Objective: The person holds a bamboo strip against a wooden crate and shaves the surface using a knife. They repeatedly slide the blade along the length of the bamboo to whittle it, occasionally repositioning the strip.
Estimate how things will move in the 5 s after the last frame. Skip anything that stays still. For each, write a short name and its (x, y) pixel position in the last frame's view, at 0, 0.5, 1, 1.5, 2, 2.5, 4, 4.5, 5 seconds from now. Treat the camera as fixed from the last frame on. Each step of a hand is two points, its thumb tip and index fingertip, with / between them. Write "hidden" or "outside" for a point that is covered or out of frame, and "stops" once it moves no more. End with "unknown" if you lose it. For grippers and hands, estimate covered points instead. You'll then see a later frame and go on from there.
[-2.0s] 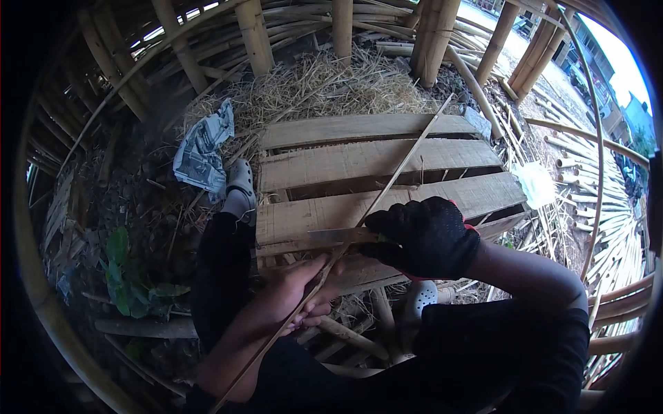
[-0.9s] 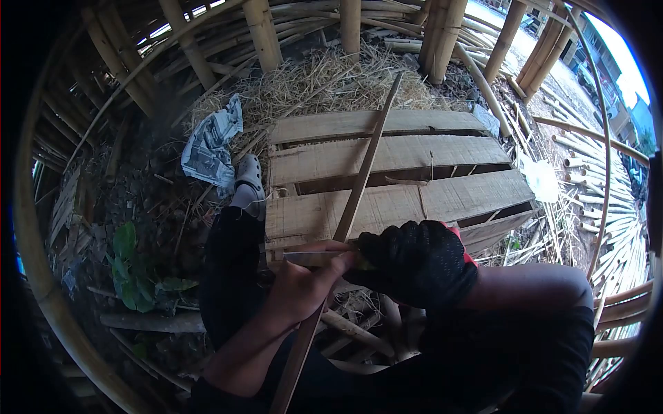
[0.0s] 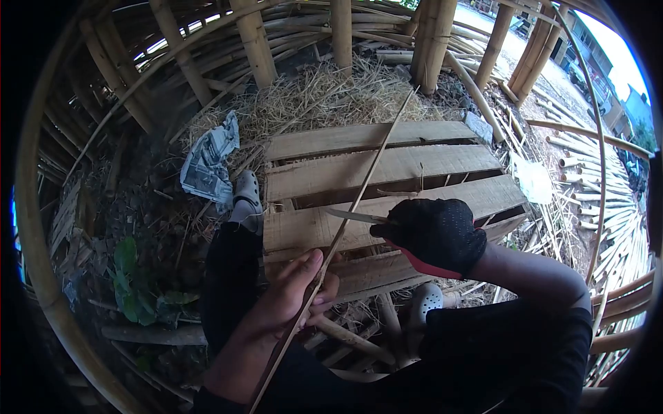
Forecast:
long thin bamboo strip: (334, 245) (351, 251) (355, 253) (356, 249) (356, 247) (354, 250) (361, 244) (365, 240) (367, 242)
small knife: (371, 218) (362, 238) (359, 229) (374, 204) (365, 218) (380, 193) (380, 222) (407, 178) (415, 164)
left hand: (313, 244)/(341, 259) (329, 252)/(357, 263) (335, 265)/(350, 281) (332, 261)/(345, 284) (333, 264)/(343, 282) (333, 265)/(342, 285) (333, 269)/(341, 284) (334, 263)/(343, 284) (335, 266)/(347, 290)
right hand: (391, 236)/(380, 228) (374, 257)/(386, 247) (369, 248)/(373, 236) (385, 223)/(387, 212) (385, 234)/(374, 222) (391, 212)/(390, 207) (393, 224)/(406, 217) (410, 187)/(421, 187) (421, 168)/(428, 170)

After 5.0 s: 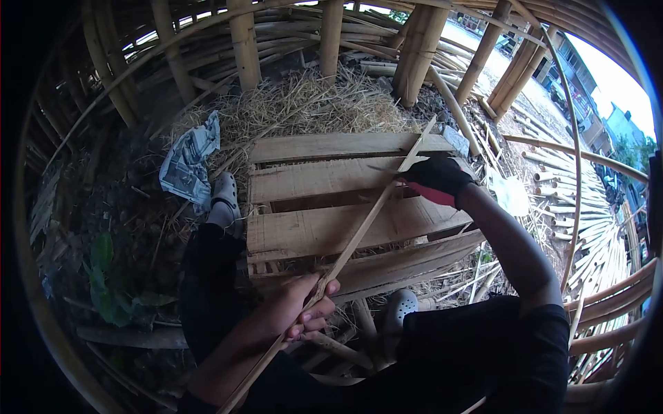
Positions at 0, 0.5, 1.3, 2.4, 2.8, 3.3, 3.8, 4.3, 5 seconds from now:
long thin bamboo strip: (351, 245) (355, 246) (366, 245) (382, 249) (384, 248) (381, 247) (385, 246) (372, 234) (353, 249)
small knife: (396, 173) (390, 196) (424, 162) (442, 159) (441, 157) (454, 140) (463, 133) (463, 135) (392, 204)
left hand: (319, 268)/(332, 291) (320, 271)/(331, 292) (328, 271)/(336, 295) (340, 279)/(349, 301) (342, 278)/(352, 301) (337, 278)/(347, 301) (341, 277)/(350, 300) (325, 271)/(336, 298) (327, 271)/(337, 291)
right hand: (401, 177)/(408, 179) (407, 198)/(406, 198) (431, 167)/(431, 171) (444, 160)/(457, 174) (445, 159)/(451, 164) (451, 138)/(447, 134) (451, 137)/(454, 140) (466, 158)/(459, 159) (365, 218)/(398, 242)

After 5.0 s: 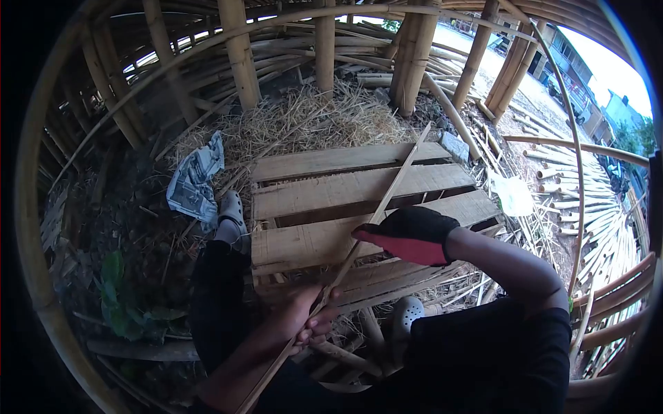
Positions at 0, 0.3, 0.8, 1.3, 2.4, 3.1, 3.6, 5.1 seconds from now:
long thin bamboo strip: (350, 259) (347, 262) (347, 263) (349, 266) (349, 257) (351, 261) (351, 257) (338, 268)
small knife: (386, 215) (346, 254) (343, 265) (341, 268) (362, 218) (352, 239) (378, 200) (341, 256)
right hand: (358, 229)/(394, 250) (357, 247)/(367, 251) (359, 254)/(367, 251) (359, 250)/(372, 253) (371, 211)/(382, 221) (366, 229)/(373, 231) (387, 190)/(402, 205) (370, 263)/(355, 253)

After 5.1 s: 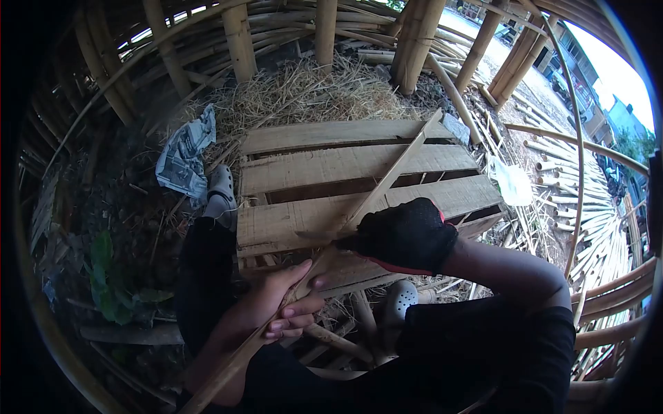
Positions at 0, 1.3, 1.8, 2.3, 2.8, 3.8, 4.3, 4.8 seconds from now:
long thin bamboo strip: (331, 252) (336, 253) (345, 241) (351, 240) (348, 241) (353, 239) (359, 238) (363, 240)
small knife: (336, 237) (341, 239) (380, 184) (390, 178) (359, 218) (393, 172) (416, 158) (440, 143)
left hand: (308, 257)/(318, 285) (310, 260)/(318, 288) (311, 257)/(321, 285) (315, 260)/(323, 287) (313, 263)/(321, 289) (318, 262)/(326, 289) (321, 261)/(327, 288) (326, 269)/(329, 295)
right hand: (367, 246)/(350, 234) (369, 240)/(367, 225) (386, 198)/(386, 190) (402, 185)/(410, 185) (378, 219)/(393, 218) (404, 178)/(415, 182) (421, 158)/(436, 174) (443, 147)/(461, 162)

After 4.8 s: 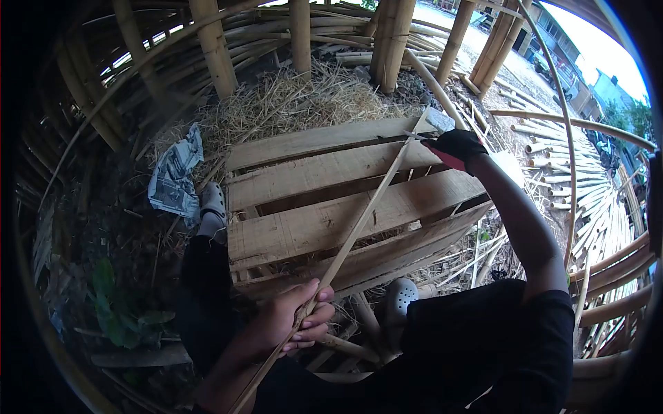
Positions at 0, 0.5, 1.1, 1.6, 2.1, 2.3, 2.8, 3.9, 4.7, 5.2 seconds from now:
long thin bamboo strip: (348, 243) (347, 240) (344, 238) (343, 238) (335, 241) (338, 245) (338, 242) (335, 231) (340, 238) (340, 245)
small knife: (422, 138) (405, 144) (381, 181) (392, 159) (364, 196) (371, 173) (387, 158) (388, 161) (358, 218) (362, 217)
left hand: (315, 275)/(320, 300) (307, 273)/(314, 298) (310, 268)/(318, 292) (308, 269)/(316, 294) (302, 270)/(309, 296) (305, 275)/(312, 301) (304, 274)/(310, 300) (314, 234)/(349, 238) (306, 251)/(336, 268) (314, 261)/(334, 277)
right hand: (425, 142)/(445, 154) (411, 146)/(423, 151) (392, 181)/(398, 183) (393, 163)/(413, 169) (370, 195)/(391, 200) (376, 178)/(400, 180) (389, 157)/(414, 176) (395, 165)/(416, 179) (370, 224)/(388, 223) (378, 214)/(385, 209)

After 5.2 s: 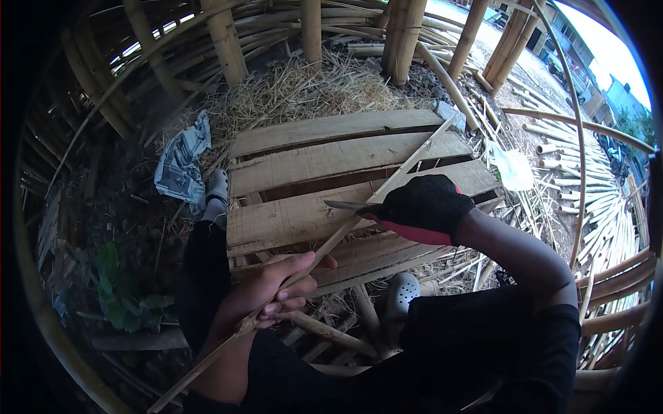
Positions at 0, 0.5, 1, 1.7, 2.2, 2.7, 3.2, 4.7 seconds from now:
small knife: (363, 207) (375, 197) (372, 198) (364, 203) (378, 185) (400, 157) (383, 176) (411, 143)
right hand: (378, 205)/(387, 200) (388, 212)/(390, 200) (386, 208)/(388, 205) (379, 212)/(388, 205) (393, 197)/(387, 188) (405, 169)/(415, 170) (394, 187)/(403, 186) (416, 149)/(428, 152)

